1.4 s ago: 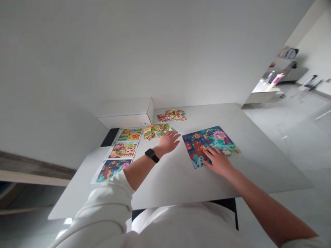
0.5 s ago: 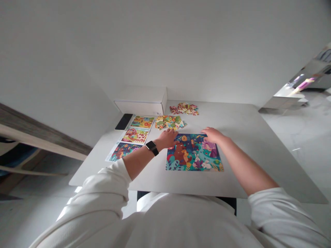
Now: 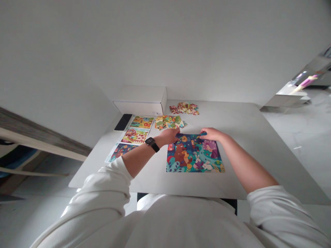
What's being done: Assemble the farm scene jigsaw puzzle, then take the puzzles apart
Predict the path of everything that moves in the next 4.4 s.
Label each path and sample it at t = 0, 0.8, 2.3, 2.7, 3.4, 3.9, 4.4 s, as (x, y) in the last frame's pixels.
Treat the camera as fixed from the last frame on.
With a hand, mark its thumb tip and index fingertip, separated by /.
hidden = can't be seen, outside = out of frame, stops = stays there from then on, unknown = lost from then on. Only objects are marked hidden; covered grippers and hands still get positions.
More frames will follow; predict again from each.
left hand: (177, 139)/(178, 134) (177, 136)/(179, 136) (170, 127)/(169, 127) (177, 127)/(175, 126) (188, 141)/(185, 139) (192, 141)/(189, 138) (186, 147)/(187, 142)
right hand: (200, 138)/(199, 135) (198, 138)/(196, 135) (170, 143)/(175, 147) (187, 139)/(187, 142) (188, 145)/(186, 145) (192, 149)/(191, 149) (199, 145)/(200, 141)

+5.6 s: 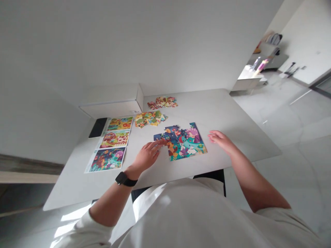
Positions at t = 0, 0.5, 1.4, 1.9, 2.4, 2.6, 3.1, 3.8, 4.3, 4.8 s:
dark blue and teal jigsaw puzzle: (184, 143) (183, 141) (179, 144) (179, 144) (178, 146) (178, 147) (176, 147) (176, 146) (177, 144) (174, 146)
left hand: (158, 152)/(164, 146) (175, 157)/(178, 154) (167, 160)/(170, 157) (167, 157)/(171, 154) (166, 134)/(164, 127) (167, 134)/(165, 129) (162, 130)/(165, 127) (164, 132)/(163, 127) (160, 129)/(158, 123) (156, 132)/(154, 124)
right hand: (209, 137)/(208, 134) (199, 123)/(198, 123) (187, 128)/(189, 128) (186, 134)/(187, 131) (193, 129)/(190, 127) (191, 130)/(188, 127) (170, 133)/(167, 129) (169, 132)/(167, 128) (173, 126)/(170, 124) (160, 136)/(161, 134)

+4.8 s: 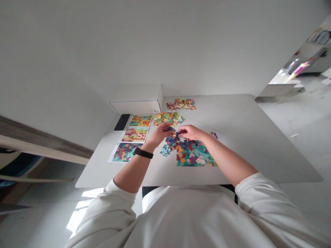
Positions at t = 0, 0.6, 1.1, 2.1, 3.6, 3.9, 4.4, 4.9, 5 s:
dark blue and teal jigsaw puzzle: (190, 149) (193, 151) (193, 146) (195, 145) (187, 146) stops
left hand: (174, 133)/(172, 126) (179, 146)/(181, 143) (194, 166)/(196, 160) (182, 140)/(186, 137) (169, 135)/(171, 134) (172, 146)/(176, 147) (179, 164)/(181, 159) (171, 147)/(174, 143) (170, 144)/(172, 139)
right hand: (177, 138)/(178, 135) (191, 141)/(188, 138) (224, 150)/(222, 148) (210, 144)/(209, 142) (189, 137)/(186, 137) (194, 140)/(188, 138) (187, 153)/(186, 150) (194, 135)/(192, 138) (195, 133)/(193, 135)

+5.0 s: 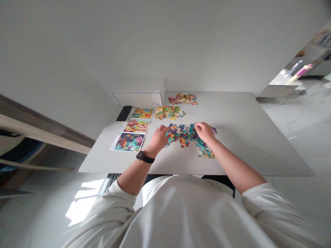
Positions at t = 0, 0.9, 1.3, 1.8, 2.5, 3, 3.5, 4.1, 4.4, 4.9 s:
left hand: (170, 136)/(172, 131) (177, 137)/(181, 133) (188, 140)/(189, 138) (191, 140)/(191, 132) (193, 144)/(194, 131) (190, 143)/(197, 132) (189, 136)/(194, 130) (178, 130)/(179, 122) (191, 143)/(193, 141) (200, 152)/(201, 147)
right hand: (195, 127)/(193, 129) (195, 144)/(193, 143) (200, 140)/(198, 137) (198, 139)/(196, 132) (201, 140)/(200, 132) (197, 141)/(196, 133) (199, 140)/(197, 133) (197, 140)/(196, 135) (195, 131)/(195, 129) (201, 128)/(201, 125)

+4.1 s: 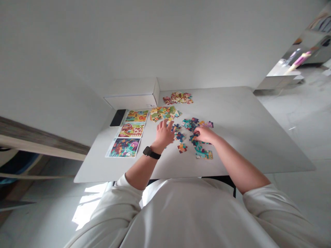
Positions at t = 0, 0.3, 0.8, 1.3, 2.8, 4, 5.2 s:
left hand: (174, 131)/(174, 123) (188, 144)/(190, 142) (198, 153)/(198, 147) (198, 157)/(203, 148) (199, 138)/(200, 137) (172, 145)/(174, 137) (190, 151)/(192, 131)
right hand: (194, 140)/(193, 135) (192, 131)/(192, 129) (198, 127)/(198, 124) (209, 159)/(207, 152) (209, 138)/(208, 135) (188, 129)/(186, 129) (194, 149)/(192, 135)

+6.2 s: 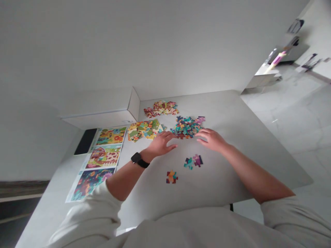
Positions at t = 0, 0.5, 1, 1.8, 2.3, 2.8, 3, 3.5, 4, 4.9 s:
left hand: (178, 147)/(178, 139) (174, 177)/(175, 172) (187, 169)/(188, 165) (184, 137)/(181, 123) (185, 137)/(184, 119) (186, 141)/(185, 120) (187, 139)/(186, 120) (180, 131)/(177, 117) (174, 159)/(175, 161) (165, 152)/(168, 147)
right hand: (196, 140)/(193, 137) (194, 164)/(191, 160) (199, 169)/(197, 161) (192, 138)/(192, 124) (188, 132)/(188, 120) (188, 140)/(187, 123) (188, 138)/(186, 123) (193, 128)/(191, 118) (176, 154)/(173, 148) (174, 149)/(172, 144)

